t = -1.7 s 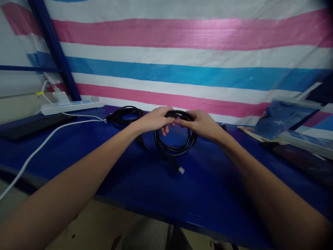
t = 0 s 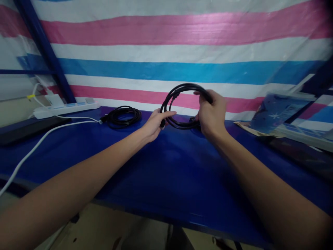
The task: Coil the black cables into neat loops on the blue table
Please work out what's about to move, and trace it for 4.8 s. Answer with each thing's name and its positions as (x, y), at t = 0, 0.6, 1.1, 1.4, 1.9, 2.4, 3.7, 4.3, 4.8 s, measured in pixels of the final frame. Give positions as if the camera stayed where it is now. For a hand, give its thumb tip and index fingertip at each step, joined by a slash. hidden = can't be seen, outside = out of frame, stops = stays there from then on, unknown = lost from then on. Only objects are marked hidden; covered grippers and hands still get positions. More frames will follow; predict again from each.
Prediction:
black HDMI cable: (186, 106) (161, 118) (176, 125) (160, 120) (172, 122) (168, 136) (177, 114) (173, 120) (183, 119)
left hand: (177, 112)/(173, 113) (158, 106)/(152, 109) (178, 127)/(158, 126) (162, 109)/(155, 113) (170, 114)/(158, 116) (170, 118)/(166, 119) (183, 107)/(161, 117) (174, 105)/(162, 112) (181, 94)/(165, 125)
right hand: (199, 98)/(189, 97) (164, 115)/(162, 113) (179, 111)/(178, 112) (160, 121)/(159, 120) (176, 116)/(174, 117) (179, 114)/(169, 113) unknown

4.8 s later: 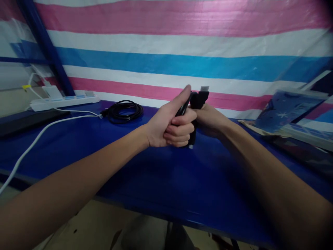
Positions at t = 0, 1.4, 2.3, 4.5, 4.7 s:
black HDMI cable: (191, 115) (185, 123) (181, 114) (181, 110) (183, 123)
left hand: (193, 87)/(173, 121) (189, 137)/(173, 136) (181, 84)/(169, 113) (185, 103)/(164, 115) (186, 109)/(167, 116)
right hand: (182, 109)/(186, 115) (185, 107)/(195, 112) (184, 107)/(192, 111) (184, 107)/(198, 108) (183, 112)/(196, 113)

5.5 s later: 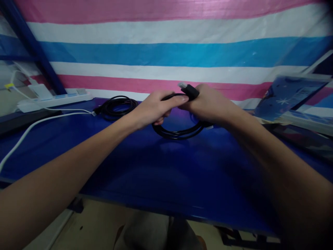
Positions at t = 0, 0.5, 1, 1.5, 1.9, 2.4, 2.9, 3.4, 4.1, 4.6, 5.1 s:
black HDMI cable: (180, 116) (168, 98) (174, 95) (170, 103) (169, 111) (172, 111) (170, 110) (181, 120) (217, 107) (212, 108) (206, 109)
left hand: (187, 103)/(175, 108) (164, 85)/(148, 92) (168, 90)/(153, 100) (177, 79)/(169, 84) (170, 83)/(164, 98) (176, 80)/(160, 102) (172, 80)/(156, 101) (188, 103)/(172, 108) (208, 88)/(213, 81) (227, 123)/(219, 119) (232, 119)/(220, 121)

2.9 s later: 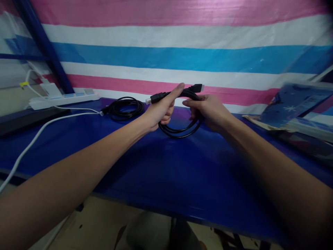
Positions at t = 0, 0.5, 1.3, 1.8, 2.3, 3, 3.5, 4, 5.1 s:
black HDMI cable: (180, 113) (194, 122) (234, 108) (225, 108) (219, 109) (220, 113) (224, 111) (226, 111) (229, 113)
left hand: (184, 85)/(166, 104) (199, 107)/(183, 112) (217, 93)/(222, 87) (234, 128)/(225, 124) (239, 124)/(226, 126) (207, 107)/(204, 107) (213, 106)/(208, 108) (230, 110)/(224, 114) (227, 118)/(220, 115)
right hand: (184, 103)/(187, 105) (186, 106)/(199, 109) (219, 105)/(222, 106) (212, 109)/(213, 110) (206, 115)/(201, 111) (207, 114)/(198, 113) (218, 109)/(210, 108) (216, 117)/(207, 113) (230, 113)/(230, 117)

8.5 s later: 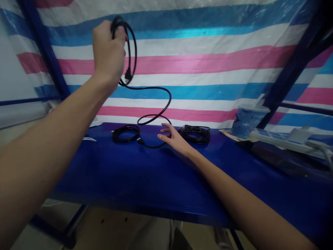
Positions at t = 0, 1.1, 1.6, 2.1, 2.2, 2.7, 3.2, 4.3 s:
black HDMI cable: (195, 133) (195, 133) (189, 133) (187, 135) (186, 135) (185, 136) (190, 135) (190, 135)
black HDMI cable: (133, 76) (149, 130) (149, 128) (150, 129) (150, 129) (150, 129) (150, 129) (160, 133)
left hand: (121, 28)/(127, 39) (149, 112)/(149, 116) (152, 115)/(151, 119) (153, 117)/(152, 120) (153, 116)/(152, 121) (153, 117)/(153, 121) (153, 117)/(152, 121) (148, 119)/(139, 110)
right hand: (159, 134)/(161, 125) (165, 130)/(163, 119) (188, 137)/(189, 138) unknown

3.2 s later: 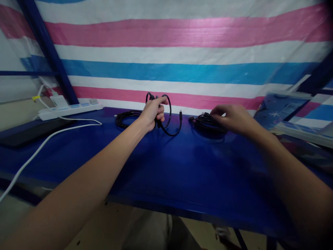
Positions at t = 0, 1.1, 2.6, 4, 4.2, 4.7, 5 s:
black HDMI cable: (162, 114) (174, 120) (184, 112) (187, 126) (188, 126) (192, 131) (205, 110)
left hand: (168, 97)/(166, 103) (159, 101)/(149, 90) (173, 111)/(171, 110) (170, 100)/(170, 108) (185, 100)/(185, 111) (194, 109)/(190, 110) (175, 104)/(171, 110)
right hand: (215, 115)/(210, 116) (195, 110)/(192, 110) (188, 109)/(179, 114) (192, 112)/(195, 108) unknown

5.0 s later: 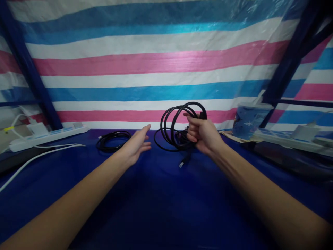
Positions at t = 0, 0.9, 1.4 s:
black HDMI cable: (181, 128) (167, 138) (175, 132)
left hand: (152, 124)/(151, 129) (161, 122)/(161, 126) (178, 132)/(175, 133)
right hand: (184, 118)/(183, 117) (172, 126)/(171, 127) (179, 126)/(178, 126)

